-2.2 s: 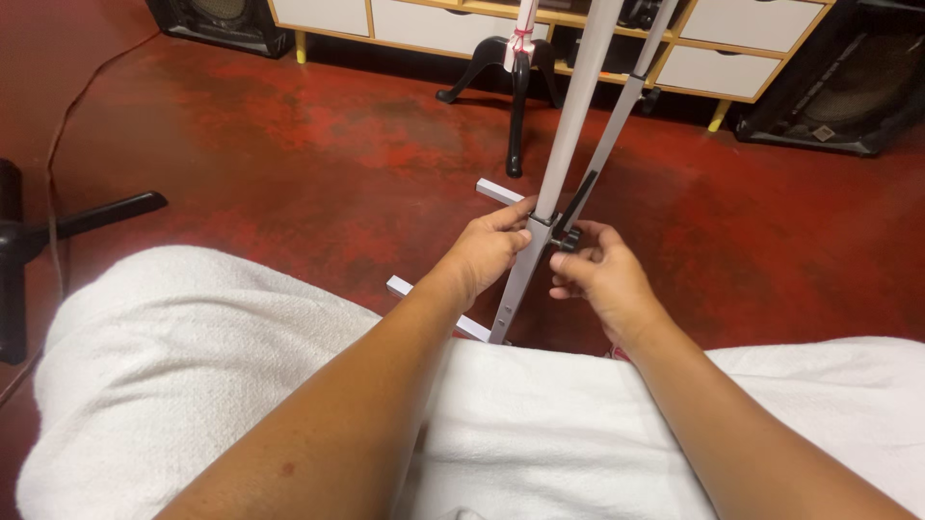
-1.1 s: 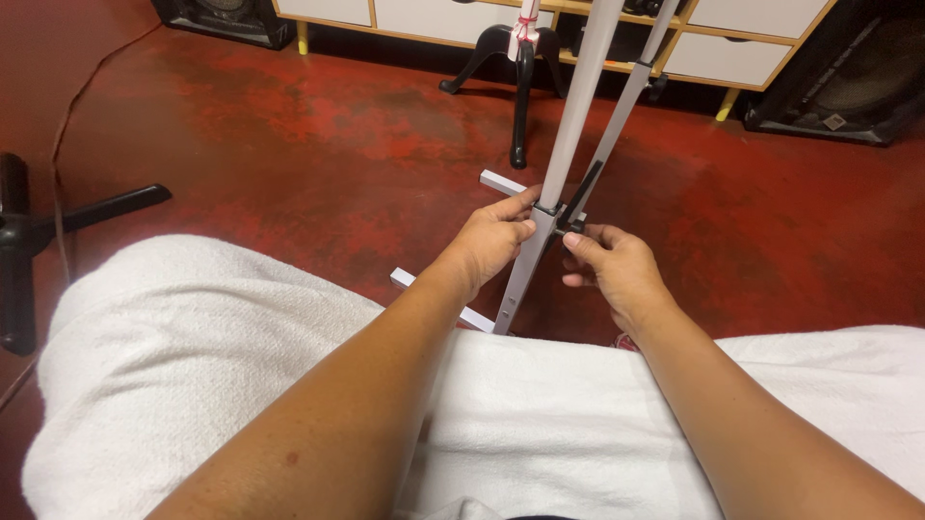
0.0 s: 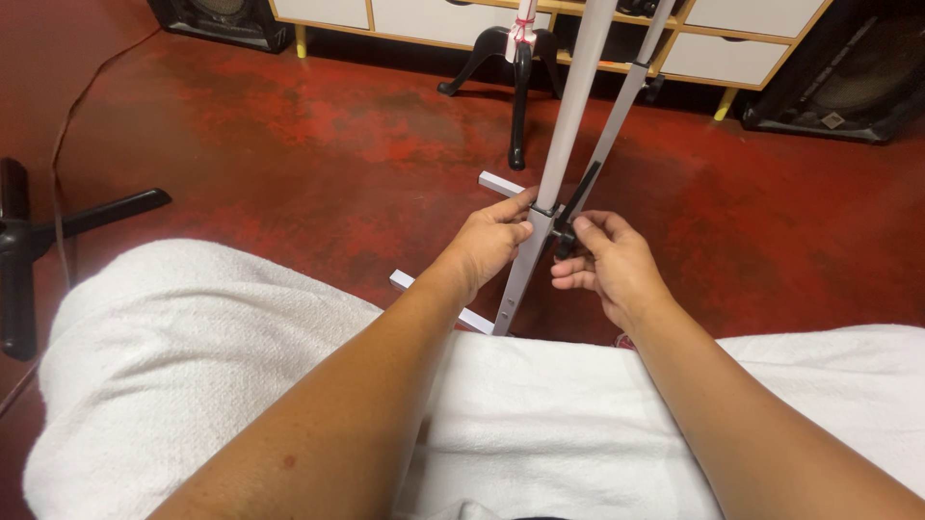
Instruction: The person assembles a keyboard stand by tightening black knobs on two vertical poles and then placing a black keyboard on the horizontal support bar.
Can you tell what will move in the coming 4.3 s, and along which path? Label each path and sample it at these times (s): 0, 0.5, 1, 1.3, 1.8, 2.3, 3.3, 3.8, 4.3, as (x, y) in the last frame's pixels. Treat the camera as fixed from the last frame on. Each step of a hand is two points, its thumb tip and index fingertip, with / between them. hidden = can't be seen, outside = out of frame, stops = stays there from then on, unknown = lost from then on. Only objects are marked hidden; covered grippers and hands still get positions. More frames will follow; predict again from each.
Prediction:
right hand: (582, 221)/(575, 220) (568, 227)/(580, 211) (563, 247)/(570, 226) (570, 228)/(575, 224) (566, 240)/(570, 233) (576, 227)/(575, 217) (561, 242)/(566, 235) (568, 225)/(573, 225) (579, 214)/(580, 226)

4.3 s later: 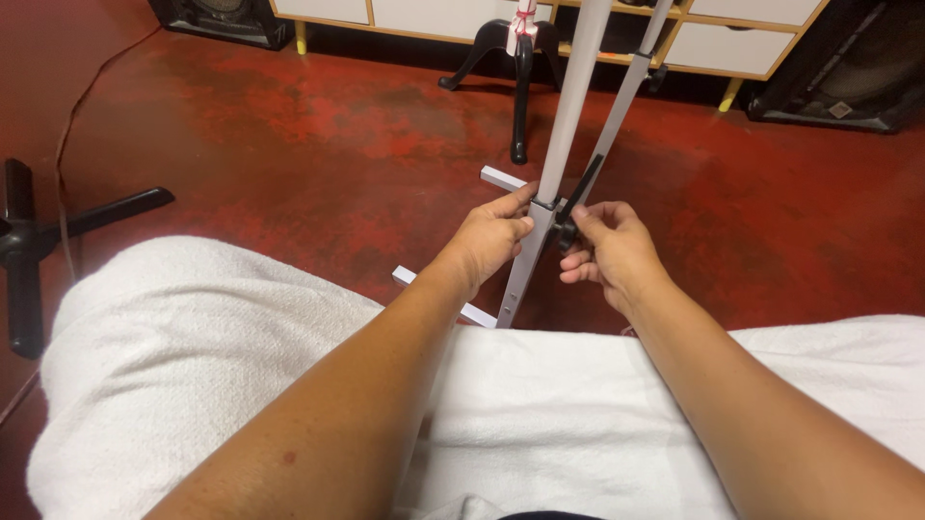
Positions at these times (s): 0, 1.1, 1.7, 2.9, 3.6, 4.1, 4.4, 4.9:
grey metal keyboard stand: (541, 217) (537, 220) (540, 219) (539, 219) (525, 218) (504, 215) stops
black tightening knob: (567, 233) (571, 224) (569, 230) (570, 224) (553, 226) (526, 232) stops
left hand: (527, 220)/(535, 184) (533, 238)/(538, 185) (527, 235)/(540, 184) (530, 235)/(540, 185) (522, 220)/(519, 180) (511, 230)/(496, 185) (511, 236)/(498, 196) (521, 253)/(496, 193)
right hand: (581, 207)/(582, 220) (569, 234)/(579, 216) (592, 213)/(581, 222) (563, 227)/(561, 235) (550, 228)/(559, 229) (537, 211)/(530, 231) (523, 241)/(526, 232) (541, 209)/(518, 254)

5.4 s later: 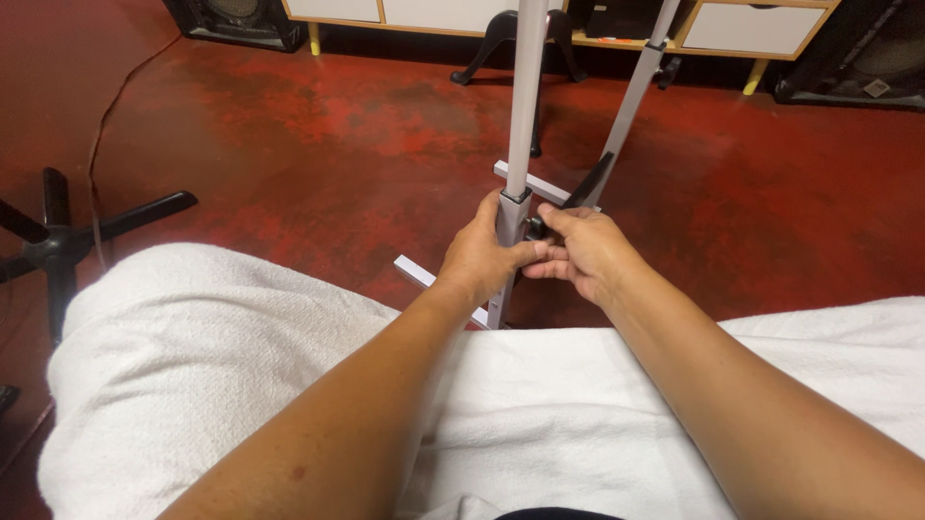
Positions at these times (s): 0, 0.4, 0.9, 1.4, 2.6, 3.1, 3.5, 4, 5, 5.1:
left hand: (539, 250)/(502, 190) (539, 251)/(503, 191) (536, 246)/(504, 191) (536, 262)/(505, 191) (507, 254)/(511, 191) (497, 252)/(513, 189) stops
right hand: (544, 201)/(535, 221) (536, 202)/(526, 237) (544, 200)/(533, 224) (539, 202)/(540, 215) (554, 199)/(536, 219) (535, 200)/(529, 227) (517, 231)/(534, 214) (516, 234)/(539, 200) (540, 204)/(529, 221) (550, 207)/(534, 211)

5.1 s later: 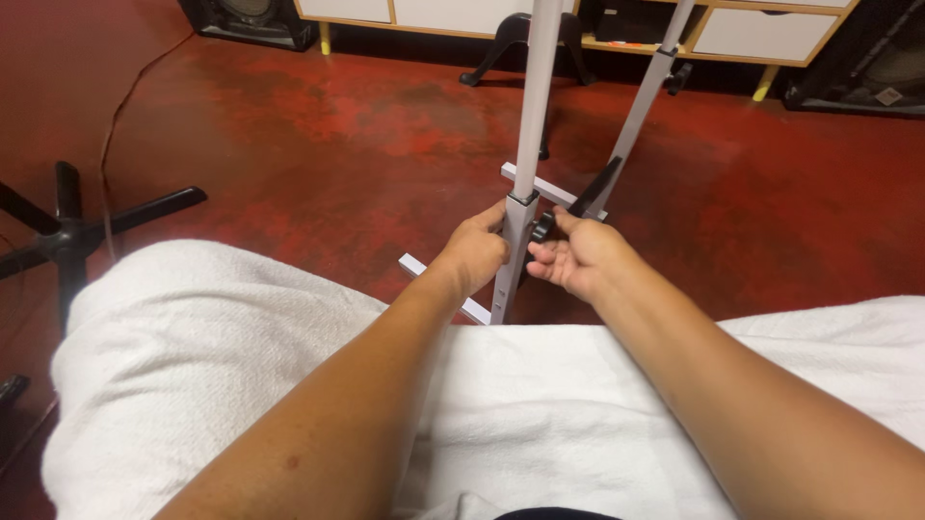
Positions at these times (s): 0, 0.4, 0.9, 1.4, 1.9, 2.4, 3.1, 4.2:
right hand: (561, 208)/(544, 213) (523, 241)/(546, 205) (537, 209)/(545, 207) (524, 243)/(545, 200) (534, 220)/(554, 203) (523, 241)/(541, 200) (525, 220)/(546, 203) (547, 204)/(530, 218)

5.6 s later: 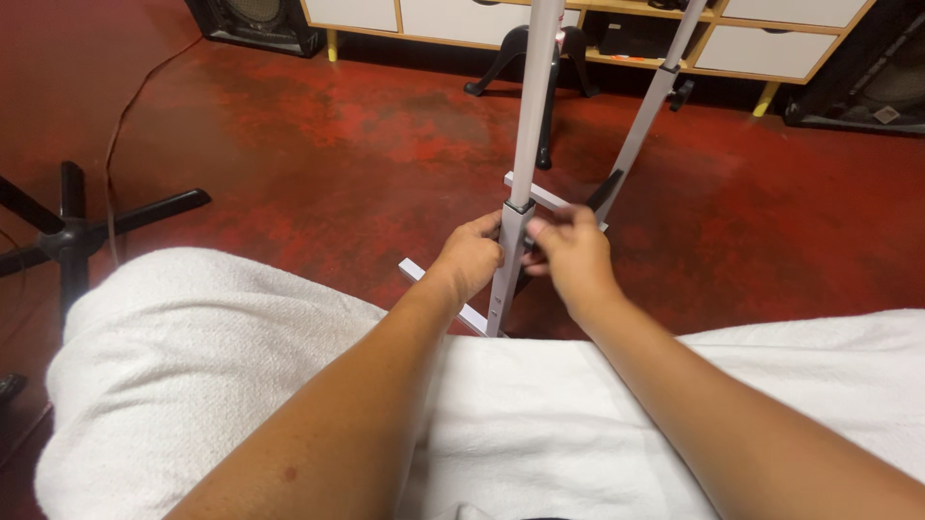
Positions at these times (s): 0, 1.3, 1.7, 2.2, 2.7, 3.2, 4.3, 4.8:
left hand: (498, 259)/(521, 213) (502, 253)/(518, 216) (504, 255)/(512, 216) (514, 256)/(514, 218) (516, 255)/(512, 213) (515, 247)/(508, 207) (520, 234)/(508, 191) (524, 233)/(507, 192)
right hand: (535, 221)/(553, 211) (519, 247)/(539, 217) (530, 246)/(535, 214) (582, 256)/(594, 216) (572, 230)/(578, 195) (555, 234)/(559, 185) (731, 254)/(744, 237) (784, 314)/(797, 264)

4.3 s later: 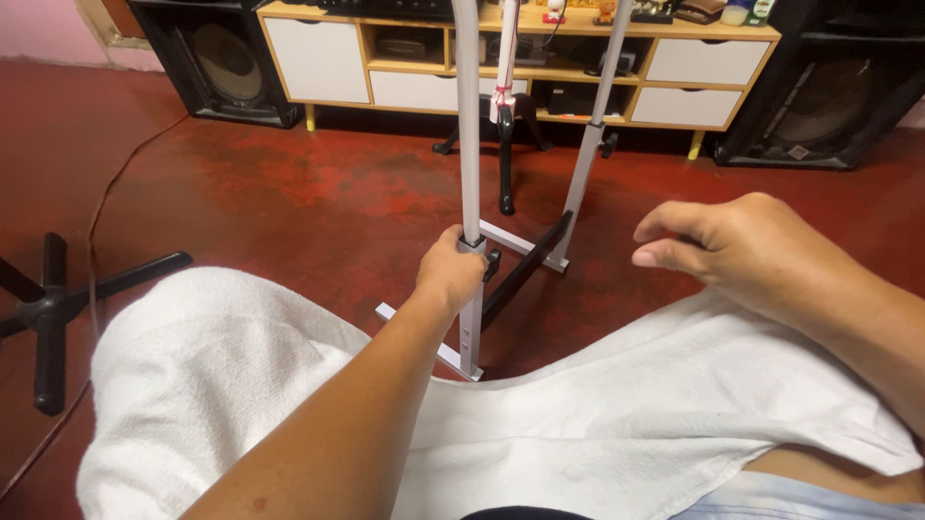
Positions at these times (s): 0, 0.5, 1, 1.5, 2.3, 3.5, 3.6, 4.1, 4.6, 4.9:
left hand: (477, 264)/(465, 229) (480, 263)/(465, 230) (477, 259)/(458, 227) (474, 271)/(451, 235) (467, 265)/(465, 235) (462, 265)/(467, 244) (462, 266)/(465, 246) (454, 267)/(465, 247) stops
right hand: (634, 259)/(647, 247) (675, 301)/(681, 262) (719, 301)/(727, 280) (759, 325)/(780, 307) (518, 288)/(525, 257) (474, 270)/(491, 249) (482, 262)/(491, 254) (475, 272)/(491, 248) (507, 255)/(500, 260) (475, 272)/(493, 251)

